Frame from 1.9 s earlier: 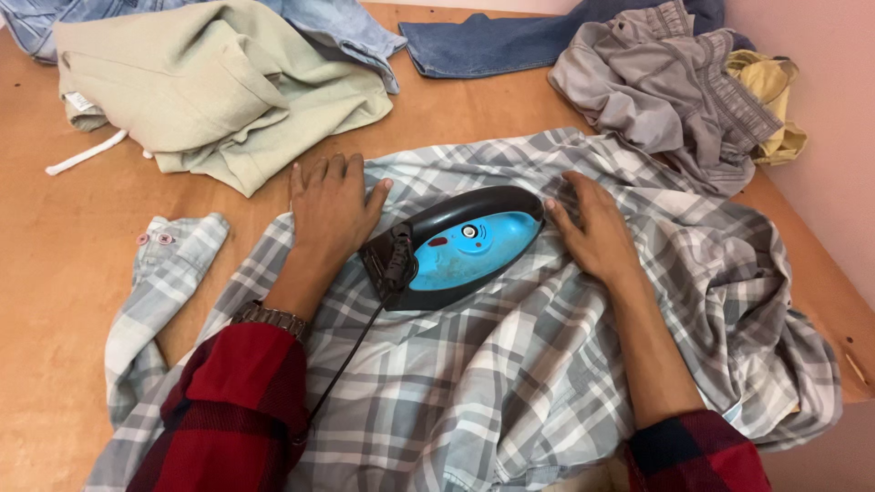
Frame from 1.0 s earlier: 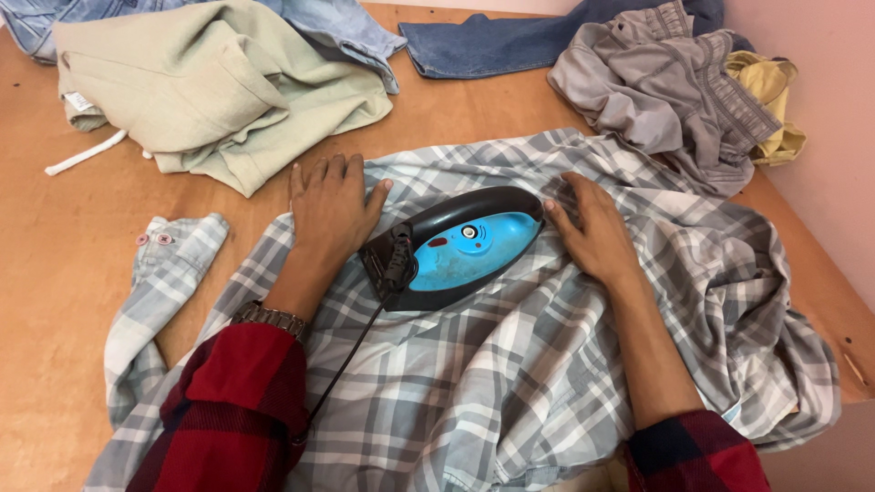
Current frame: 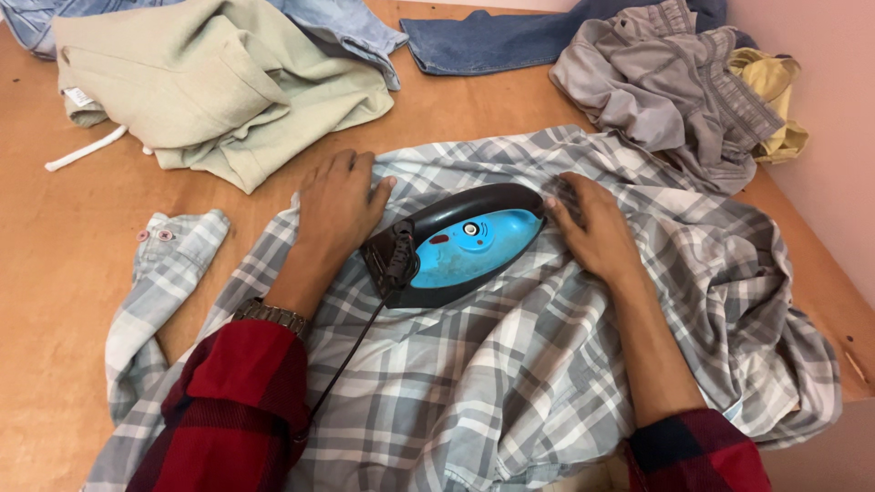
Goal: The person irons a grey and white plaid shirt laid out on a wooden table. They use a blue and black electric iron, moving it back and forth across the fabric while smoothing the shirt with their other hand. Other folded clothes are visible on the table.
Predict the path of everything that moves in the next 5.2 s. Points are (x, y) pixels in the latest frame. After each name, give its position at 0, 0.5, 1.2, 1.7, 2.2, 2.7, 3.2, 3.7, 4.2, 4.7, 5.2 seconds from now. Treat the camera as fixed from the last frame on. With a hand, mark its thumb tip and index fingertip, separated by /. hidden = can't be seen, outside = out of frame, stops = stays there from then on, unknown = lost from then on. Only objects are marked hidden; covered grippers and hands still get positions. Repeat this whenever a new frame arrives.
blue and black electric iron: (455, 247) (451, 257) (462, 146) (460, 138) (460, 138) (460, 178) (253, 373) (431, 255) (442, 256) (294, 348) (467, 201)
grey and white plaid shirt: (494, 333) (491, 328) (472, 273) (469, 290) (447, 294) (434, 303) (428, 325) (410, 305) (391, 313) (406, 314) (403, 314)
left hand: (393, 181)/(369, 163) (370, 240)/(380, 207) (384, 125)/(391, 102) (347, 316)/(352, 253) (312, 157)/(294, 159) (457, 153)/(470, 121) (246, 343)/(240, 275) (447, 210)/(459, 182) (460, 207)/(472, 180) (281, 304)/(299, 249) (527, 200)/(480, 164)
right hand: (549, 202)/(564, 177) (545, 227)/(539, 195) (539, 151)/(556, 133) (548, 144)/(563, 124) (540, 221)/(544, 180) (572, 205)/(564, 184) (582, 287)/(591, 246) (632, 332)/(696, 281) (520, 423)/(529, 367) (679, 408)/(688, 394) (587, 221)/(601, 231)

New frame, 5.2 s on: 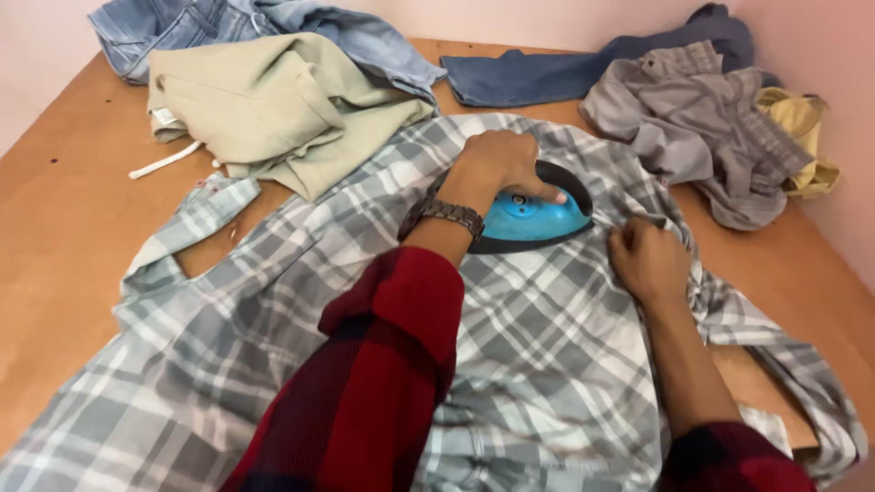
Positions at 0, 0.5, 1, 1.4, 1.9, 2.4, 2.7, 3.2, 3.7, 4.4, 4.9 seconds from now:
blue and black electric iron: (509, 210) (341, 338) (554, 254) (486, 314) (383, 299) (535, 178) (478, 258) (408, 346) (531, 208) (362, 288) (516, 165)
grey and white plaid shirt: (444, 317) (461, 315) (446, 311) (444, 323) (471, 321) (469, 283) (449, 316) (466, 310) (462, 298) (472, 307) (472, 282)
left hand: (561, 209)/(519, 181) (392, 303)/(315, 321) (624, 225)/(574, 219) (564, 287)/(501, 300) (432, 255)/(372, 284) (592, 139)/(557, 146) (540, 223)/(482, 238) (470, 314)/(400, 323) (594, 170)/(548, 180) (410, 242)/(346, 275) (562, 116)/(531, 116)
right hand: (614, 232)/(628, 242) (610, 246)/(618, 249) (635, 221)/(642, 229) (676, 227)/(686, 234) (638, 229)/(650, 242) (581, 250)/(601, 231) (607, 249)/(622, 237) (583, 260)/(599, 265) (591, 254)/(601, 253) (581, 276)/(588, 271) (567, 264)/(584, 266)

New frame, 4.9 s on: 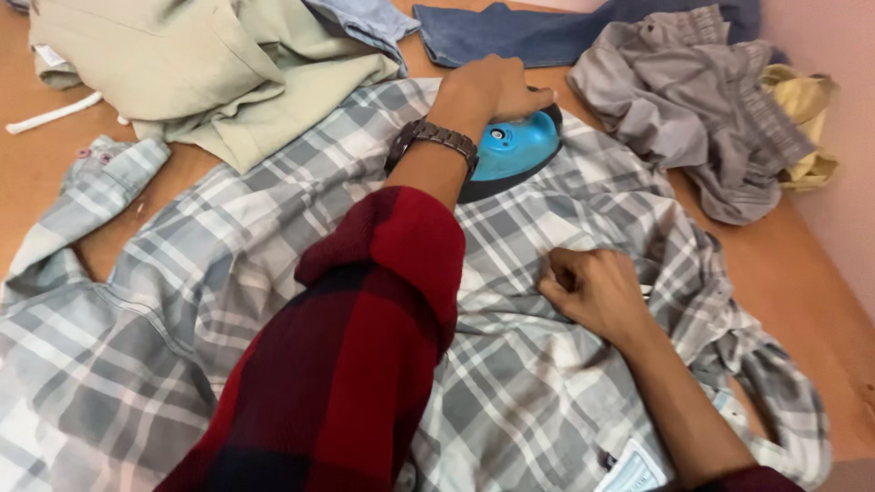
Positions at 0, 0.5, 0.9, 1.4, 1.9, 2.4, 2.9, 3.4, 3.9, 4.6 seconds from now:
blue and black electric iron: (489, 150) (329, 348) (402, 281) (468, 179) (239, 325) (543, 217) (361, 283) (346, 255) (517, 213) (270, 302)
grey and white plaid shirt: (431, 294) (429, 329) (451, 318) (431, 310) (429, 323) (429, 303) (439, 313) (452, 312) (440, 316) (435, 322)
left hand: (548, 93)/(510, 90) (411, 299)/(332, 309) (477, 232)/(395, 257) (537, 130)/(495, 144) (311, 263)/(212, 300) (620, 192)/(582, 175) (428, 239)/(335, 262) (407, 207)/(320, 231) (601, 172)/(553, 168) (332, 243)/(242, 279)
right hand: (544, 278)/(563, 281) (549, 384)/(585, 382) (559, 241)/(574, 247) (566, 225)/(586, 230) (576, 230)/(594, 243) (640, 192)/(646, 206) (644, 207)/(656, 215) (620, 215)/(633, 219) (637, 213)/(647, 221) (605, 219)/(615, 220)

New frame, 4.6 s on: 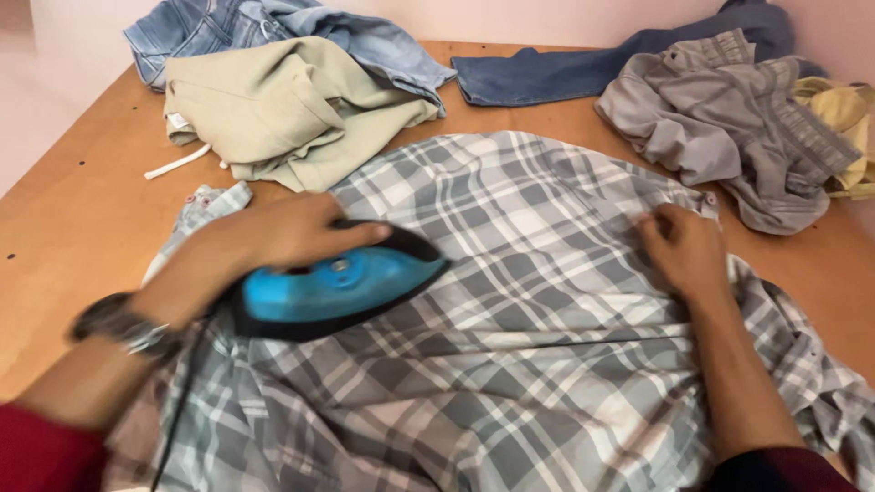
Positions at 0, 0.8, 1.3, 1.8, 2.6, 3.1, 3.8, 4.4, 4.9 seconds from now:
blue and black electric iron: (335, 280) (476, 265) (358, 285) (576, 212) (309, 290) (503, 161) (326, 309) (530, 185) (328, 319)
grey and white plaid shirt: (479, 321) (489, 313) (484, 311) (480, 304) (485, 309) (488, 300) (482, 317) (471, 299) (483, 322)
left hand: (381, 234)/(316, 264) (541, 234)/(482, 242) (407, 249)/(342, 261) (641, 176)/(632, 170) (340, 245)/(297, 278) (550, 111)/(521, 122) (378, 260)/(344, 280) (597, 144)/(556, 162) (365, 277)/(346, 277)
right hand: (639, 220)/(652, 222) (651, 215)/(649, 215) (648, 219)/(641, 221) (667, 199)/(660, 198) (627, 207)/(635, 208) (621, 205)/(628, 209) (626, 215)/(636, 213) (629, 203)/(630, 198) (646, 211)/(646, 208)

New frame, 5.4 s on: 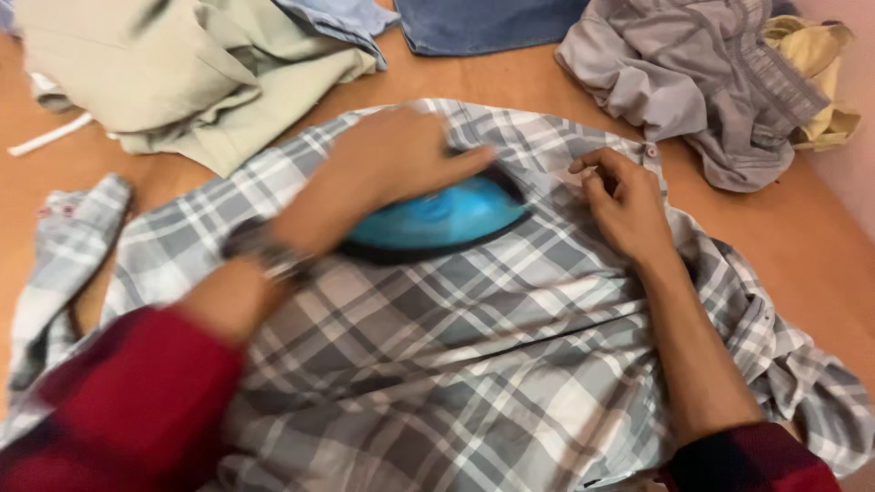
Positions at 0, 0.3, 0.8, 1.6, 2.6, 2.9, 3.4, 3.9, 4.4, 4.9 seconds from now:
blue and black electric iron: (428, 212) (516, 162) (216, 388) (483, 148) (456, 212) (517, 174) (269, 414) (506, 211) (488, 247) (276, 380)
grey and white plaid shirt: (437, 303) (427, 294) (434, 312) (442, 302) (453, 311) (436, 308) (454, 327) (459, 311) (459, 317) (469, 329)
left hand: (483, 159)/(415, 167) (600, 110)/(564, 112) (265, 342)/(250, 321) (549, 92)/(512, 79) (520, 166)/(466, 152) (593, 125)/(559, 113) (326, 365)/(261, 371) (578, 163)/(528, 150) (588, 197)/(530, 178) (330, 318)/(250, 346)
right hand: (587, 175)/(581, 170) (610, 171)/(609, 145) (602, 184)/(596, 181) (588, 177)/(584, 175) (590, 183)/(584, 177) (612, 176)/(604, 151) (616, 187)/(597, 181) (623, 170)/(609, 175) (621, 168)/(634, 167) (624, 177)/(635, 175)

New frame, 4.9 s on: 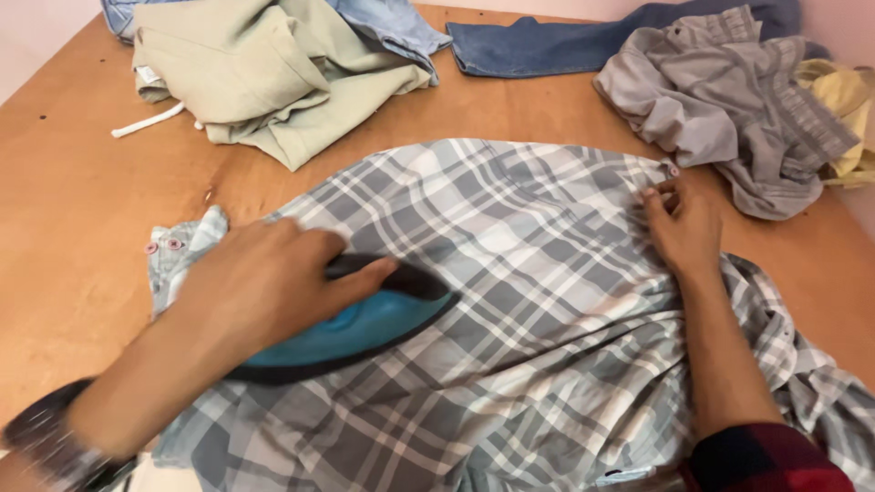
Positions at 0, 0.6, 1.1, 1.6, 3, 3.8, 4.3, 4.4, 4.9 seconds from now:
blue and black electric iron: (332, 318) (549, 150) (356, 369) (507, 225) (387, 150) (472, 231) (529, 174) (533, 165) (258, 344)
grey and white plaid shirt: (485, 321) (499, 298) (490, 316) (500, 309) (496, 297) (515, 319) (518, 307) (520, 300) (516, 322)
left hand: (384, 271)/(312, 289) (621, 100)/(601, 87) (395, 333)/(341, 316) (570, 192)/(514, 180) (441, 108)/(392, 99) (553, 297)/(501, 279) (595, 133)/(560, 130) (612, 128)/(587, 124) (320, 291)/(270, 317)
right hand: (644, 193)/(654, 192) (637, 188)/(631, 187) (651, 197)/(634, 193) (635, 196)/(617, 189) (635, 197)/(619, 179) (639, 199)/(626, 182) (636, 191)/(621, 175) (640, 184)/(626, 172) (629, 200)/(637, 184)

